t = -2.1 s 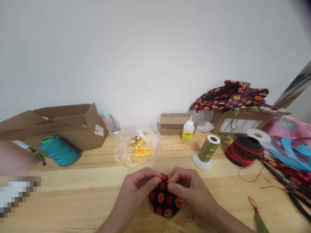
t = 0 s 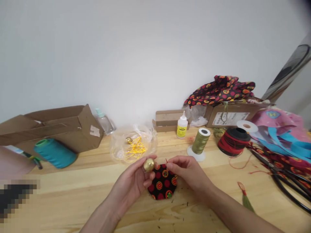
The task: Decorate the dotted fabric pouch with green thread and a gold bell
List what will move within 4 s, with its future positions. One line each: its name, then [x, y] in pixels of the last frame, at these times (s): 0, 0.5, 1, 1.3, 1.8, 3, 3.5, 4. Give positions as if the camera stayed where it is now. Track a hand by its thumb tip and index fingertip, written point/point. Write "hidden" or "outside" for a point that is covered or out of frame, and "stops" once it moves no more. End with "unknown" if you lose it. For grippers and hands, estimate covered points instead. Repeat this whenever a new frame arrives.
black dotted fabric pouch with cord: [163, 183] [163, 182] [164, 182] [164, 182] [163, 184] [160, 191] [159, 189] [161, 188]
large gold bell: [149, 165] [154, 168] [154, 169] [154, 169] [154, 170] hidden [147, 167] [151, 165]
left hand: [148, 160]/[155, 157] [153, 167]/[157, 158] [154, 166]/[158, 159] [153, 165]/[158, 161] [153, 165]/[159, 162] [163, 171]/[167, 175] [151, 169]/[149, 150] [152, 164]/[153, 155]
right hand: [167, 166]/[166, 168] [164, 172]/[166, 177] [171, 163]/[171, 167] [170, 162]/[169, 170] [168, 174]/[168, 173] [163, 177]/[160, 176] [163, 173]/[165, 177] [163, 177]/[164, 180]

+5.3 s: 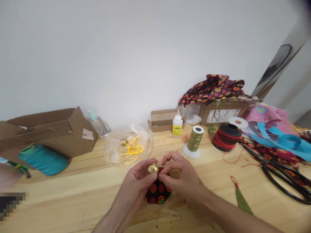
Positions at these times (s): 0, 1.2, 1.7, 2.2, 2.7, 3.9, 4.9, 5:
black dotted fabric pouch with cord: [158, 188] [158, 189] [159, 191] [157, 189] [157, 190] [156, 189] [150, 198] [150, 199]
large gold bell: [153, 170] [155, 171] [157, 179] [157, 183] [157, 181] [158, 182] [161, 190] [160, 191]
left hand: [157, 174]/[153, 162] [159, 178]/[152, 181] [161, 183]/[156, 188] [153, 177]/[158, 177] [152, 177]/[159, 179] [151, 177]/[154, 178] [156, 176]/[157, 185] [156, 176]/[158, 184]
right hand: [161, 176]/[160, 179] [161, 176]/[154, 167] [162, 187]/[152, 179] [163, 190]/[156, 181] [161, 189]/[155, 180] [161, 191]/[156, 179] [161, 182]/[156, 177] [159, 185]/[156, 183]

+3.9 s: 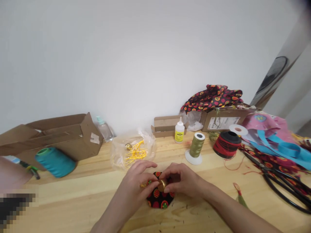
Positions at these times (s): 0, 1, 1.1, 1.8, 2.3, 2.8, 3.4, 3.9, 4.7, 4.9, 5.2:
black dotted fabric pouch with cord: [160, 193] [155, 201] [155, 201] [151, 196] [150, 197] [148, 194] [148, 193] [148, 193] [149, 193] stops
large gold bell: [162, 186] [165, 193] [164, 194] [164, 191] [163, 193] stops
small gold bead: hidden hidden hidden hidden hidden hidden hidden hidden [134, 151] [137, 152] [140, 156]
left hand: [155, 181]/[158, 182] [160, 180]/[161, 188] [161, 180]/[162, 188] [141, 165]/[144, 165] [135, 153]/[134, 158] unknown
right hand: [165, 194]/[160, 183] [165, 185]/[161, 181] [163, 188]/[160, 187] [163, 188]/[163, 187] stops

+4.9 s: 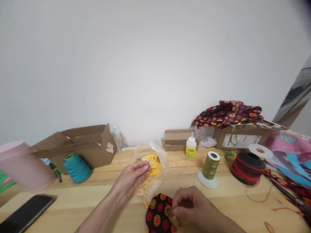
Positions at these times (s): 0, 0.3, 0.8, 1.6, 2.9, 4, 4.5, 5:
black dotted fabric pouch with cord: [160, 214] [161, 217] [162, 218] [162, 222] stops
large gold bell: [173, 217] [174, 217] [174, 215] [174, 215] [176, 212] stops
small gold bead: [149, 166] [151, 170] [158, 180] [167, 192] [166, 189] [167, 189] [167, 189] [169, 194]
left hand: [147, 168]/[148, 163] [150, 172]/[148, 166] [157, 181]/[156, 176] [167, 193]/[166, 186] [166, 189]/[169, 188] [168, 193]/[166, 189] [168, 193]/[166, 189] [170, 198]/[168, 194]
right hand: [172, 213]/[174, 213] [173, 212]/[174, 212] [174, 207]/[175, 207] [174, 206]/[175, 206] [174, 199]/[175, 200] [171, 199]/[175, 201] [173, 198]/[173, 195] [175, 194]/[174, 193]

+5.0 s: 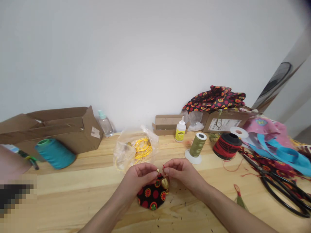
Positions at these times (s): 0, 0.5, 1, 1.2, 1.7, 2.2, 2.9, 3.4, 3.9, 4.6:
left hand: [159, 174]/[157, 171] [163, 177]/[161, 177] [158, 173]/[157, 167] [156, 173]/[158, 167] [155, 172]/[155, 168] [161, 174]/[160, 174] [162, 175]/[160, 174] [162, 174]/[160, 177] [162, 174]/[159, 177] [158, 170]/[156, 174]
right hand: [163, 170]/[163, 170] [164, 172]/[163, 170] [164, 171]/[163, 171] [164, 171]/[162, 171] [164, 172]/[163, 172] [161, 177]/[158, 179] [161, 175]/[161, 182] [161, 175]/[161, 181] [160, 174]/[162, 179] [164, 168]/[166, 173]

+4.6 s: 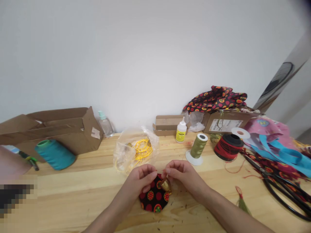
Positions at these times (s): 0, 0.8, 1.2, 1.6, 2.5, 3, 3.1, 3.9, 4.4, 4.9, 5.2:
large gold bell: [166, 186] [164, 189] [162, 194] [163, 191] [163, 190] [163, 192] [162, 193] [163, 196] [163, 197] [164, 200] [164, 201]
small gold bead: hidden hidden hidden [150, 171] [159, 175] [160, 173] hidden hidden hidden hidden hidden
left hand: [159, 172]/[156, 176] [166, 178]/[162, 182] [164, 177]/[159, 182] [154, 174]/[156, 163] [162, 172]/[163, 164] [160, 173]/[160, 168] [162, 175]/[160, 171] [162, 177]/[163, 172] [162, 177]/[164, 172] [162, 177]/[166, 174] [162, 178]/[166, 174]
right hand: [165, 169]/[166, 175] [168, 187]/[164, 184] [161, 185]/[158, 187] [163, 181]/[162, 188] [162, 181]/[163, 188] [162, 182]/[161, 187] [161, 184]/[160, 188] [161, 188]/[163, 193] [162, 190]/[163, 195] stops

